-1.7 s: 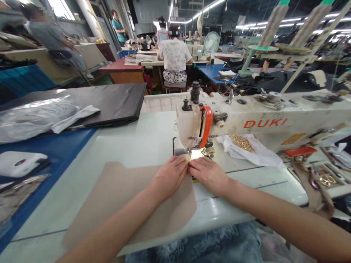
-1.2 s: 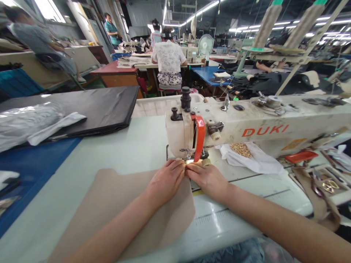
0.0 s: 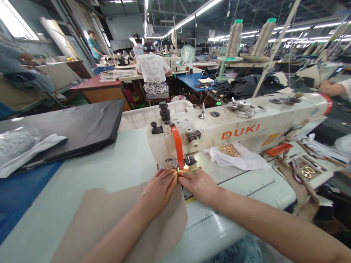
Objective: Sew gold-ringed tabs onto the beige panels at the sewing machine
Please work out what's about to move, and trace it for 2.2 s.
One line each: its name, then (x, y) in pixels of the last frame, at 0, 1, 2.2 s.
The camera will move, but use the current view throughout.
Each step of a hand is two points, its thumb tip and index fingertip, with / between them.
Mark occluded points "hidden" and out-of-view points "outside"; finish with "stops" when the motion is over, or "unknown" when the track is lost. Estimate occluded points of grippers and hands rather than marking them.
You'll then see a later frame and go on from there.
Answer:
beige fabric panel: (125, 226) (121, 234) (119, 232)
right hand: (180, 184)/(180, 183) (180, 192)/(179, 190) (180, 188)/(177, 186)

